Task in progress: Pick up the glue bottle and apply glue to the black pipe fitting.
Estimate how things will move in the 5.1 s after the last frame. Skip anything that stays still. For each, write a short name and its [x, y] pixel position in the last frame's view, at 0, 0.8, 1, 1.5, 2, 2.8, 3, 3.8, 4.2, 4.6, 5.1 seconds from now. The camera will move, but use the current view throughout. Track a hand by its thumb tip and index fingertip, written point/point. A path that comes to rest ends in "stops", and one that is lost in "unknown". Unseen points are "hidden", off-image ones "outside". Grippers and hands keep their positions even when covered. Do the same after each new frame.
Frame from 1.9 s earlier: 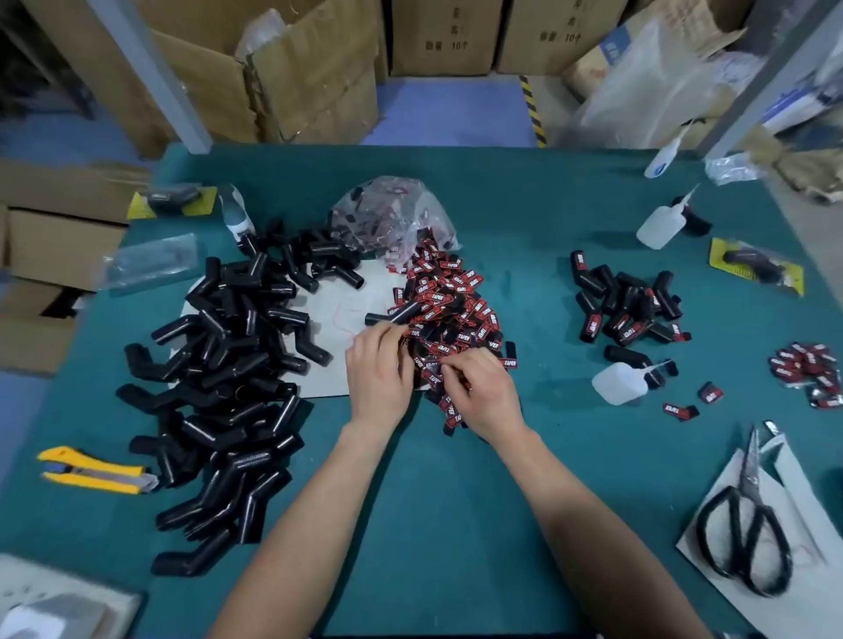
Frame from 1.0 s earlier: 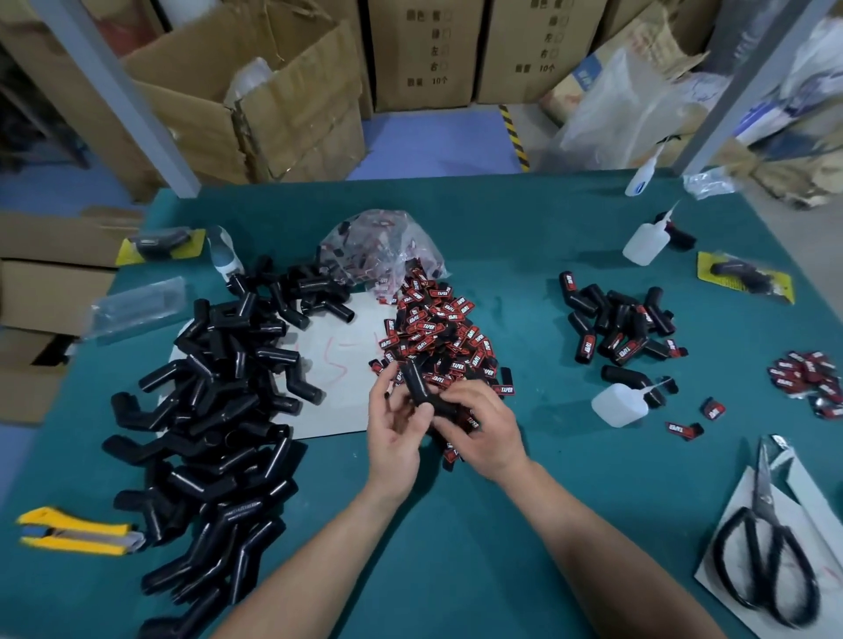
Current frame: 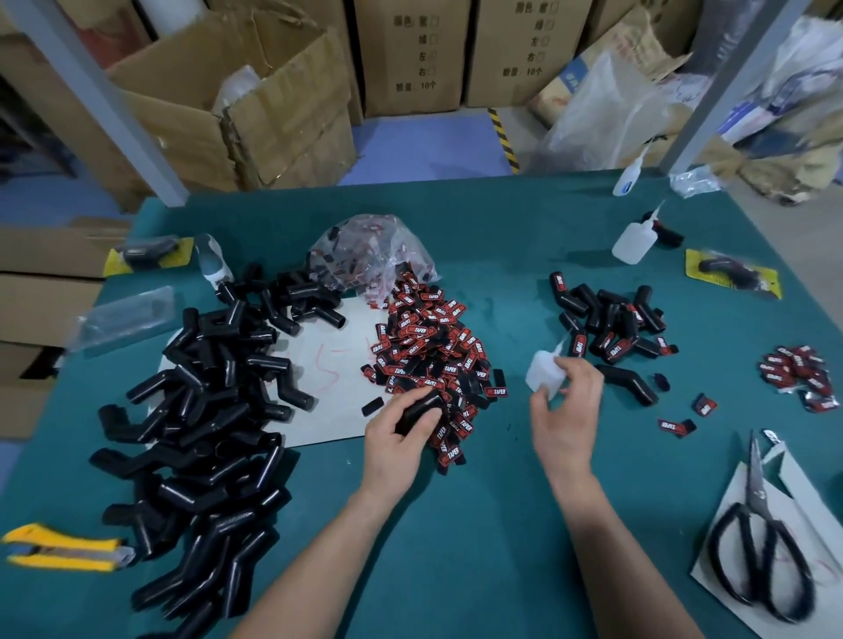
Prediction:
white glue bottle with needle nozzle: [547, 373] [507, 386] [507, 383] [501, 385] [502, 389] [481, 389] [478, 392] [508, 402] [497, 410] [499, 407] [482, 405]
black angled pipe fitting: [416, 410] [413, 404] [415, 401] [410, 397] [416, 401] [355, 383] [355, 383] [355, 383] [355, 383] [355, 383] [366, 376]
black angled pipe fitting: hidden hidden hidden hidden hidden hidden [270, 390] [445, 402] [429, 410] [433, 414] [422, 411]
left hand: [437, 410]/[433, 388] [422, 411]/[409, 387] [428, 406]/[422, 386] [420, 401]/[414, 380] [429, 409]/[424, 391] [299, 424]/[311, 396] [318, 410]/[314, 404] [434, 422]/[437, 405] [433, 420]/[426, 391] [434, 423]/[425, 400] [364, 391]/[353, 371]
right hand: [545, 389]/[556, 361] [493, 397]/[518, 373] [497, 393]/[512, 370] [480, 392]/[493, 379] [485, 397]/[497, 392] [466, 397]/[473, 385] [464, 401]/[469, 388] [469, 408]/[477, 388] [457, 420]/[468, 399] [464, 415]/[469, 401] [452, 414]/[462, 397]

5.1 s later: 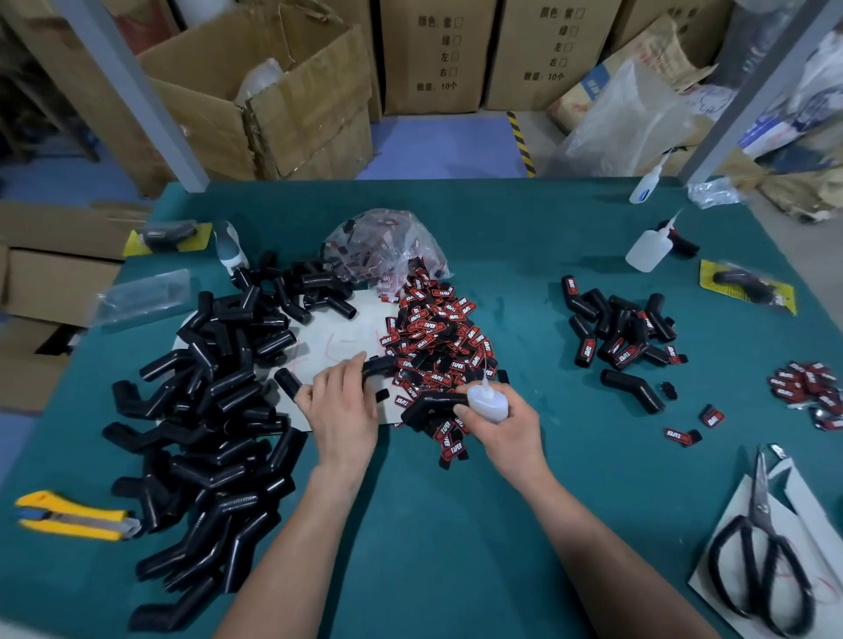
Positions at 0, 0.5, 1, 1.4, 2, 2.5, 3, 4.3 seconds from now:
white glue bottle with needle nozzle: [487, 402] [467, 365] [477, 296] [513, 401] [534, 398] [554, 405] [545, 409] [542, 404]
black angled pipe fitting: [374, 366] [416, 358] [444, 294] [460, 298] stops
black angled pipe fitting: [428, 403] [426, 387] [436, 311] [446, 310] stops
black angled pipe fitting: [319, 281] [319, 281] [324, 284] [415, 382] [416, 388] [425, 398] stops
left hand: [371, 382]/[361, 361] [423, 362]/[421, 341] [320, 316]/[323, 279] [417, 398]/[409, 375] [415, 402]/[409, 377] [430, 407]/[427, 381] stops
right hand: [457, 409]/[468, 392] [434, 373]/[441, 339] [450, 304]/[466, 294] [507, 412]/[519, 391] [530, 399]/[531, 397] [555, 399]/[548, 393] [543, 402]/[543, 402] [540, 397]/[540, 394]

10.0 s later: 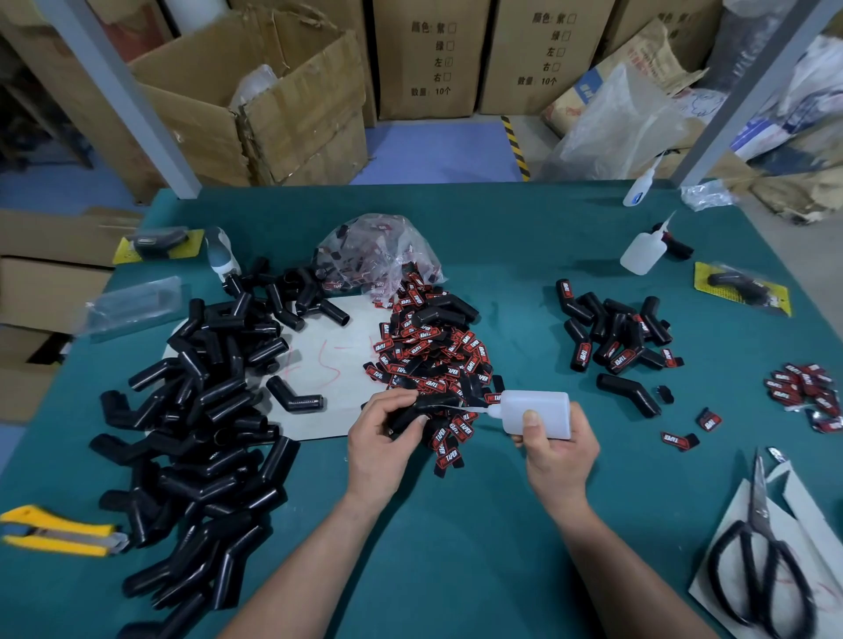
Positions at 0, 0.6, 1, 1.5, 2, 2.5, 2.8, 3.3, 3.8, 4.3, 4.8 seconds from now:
right hand: [529, 409]/[535, 411] [531, 406]/[538, 411] [531, 406]/[537, 412] [529, 409]/[537, 411] [531, 407]/[541, 414] [533, 405]/[544, 416] [532, 410]/[545, 423] [531, 409]/[541, 411] [533, 410]/[548, 422] [527, 410]/[541, 418] [531, 406]/[541, 411]

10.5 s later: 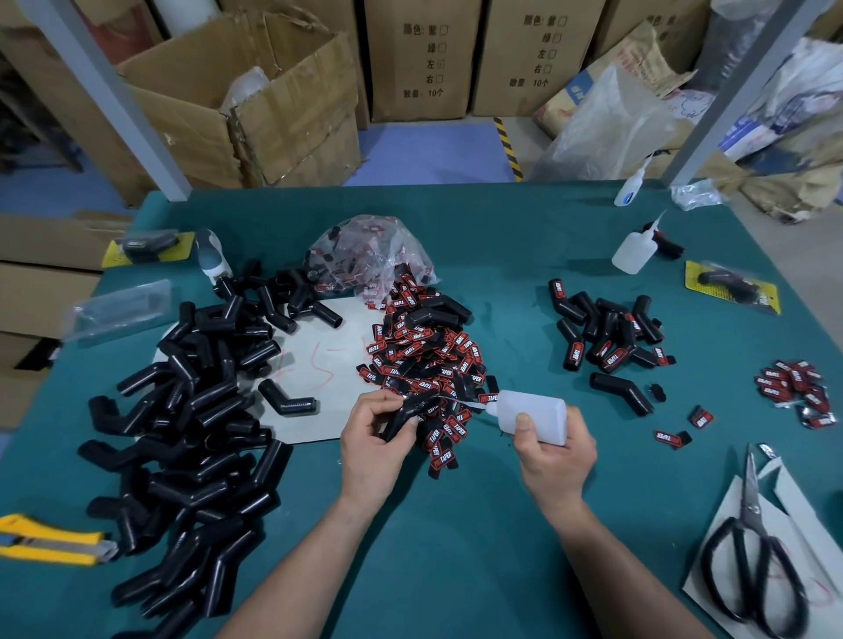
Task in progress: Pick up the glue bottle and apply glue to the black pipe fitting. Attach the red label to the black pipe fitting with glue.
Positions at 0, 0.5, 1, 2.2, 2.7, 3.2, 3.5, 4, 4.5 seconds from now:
white glue bottle with needle nozzle: [531, 416] [531, 417] [526, 418] [518, 424] [545, 396] [521, 369] [509, 369] stops
left hand: [413, 419]/[403, 405] [414, 419]/[404, 403] [414, 418]/[402, 404] [416, 420]/[403, 405] [408, 414]/[397, 394] [405, 411]/[396, 391] [407, 410]/[398, 389] [404, 407]/[397, 387] [402, 407]/[392, 383]
right hand: [522, 413]/[535, 421] [522, 413]/[537, 422] [521, 413]/[532, 420] [518, 414]/[520, 422] [534, 398]/[548, 388] [513, 377]/[522, 357] [502, 381]/[545, 347] [438, 413]/[433, 400] [448, 419]/[449, 414]

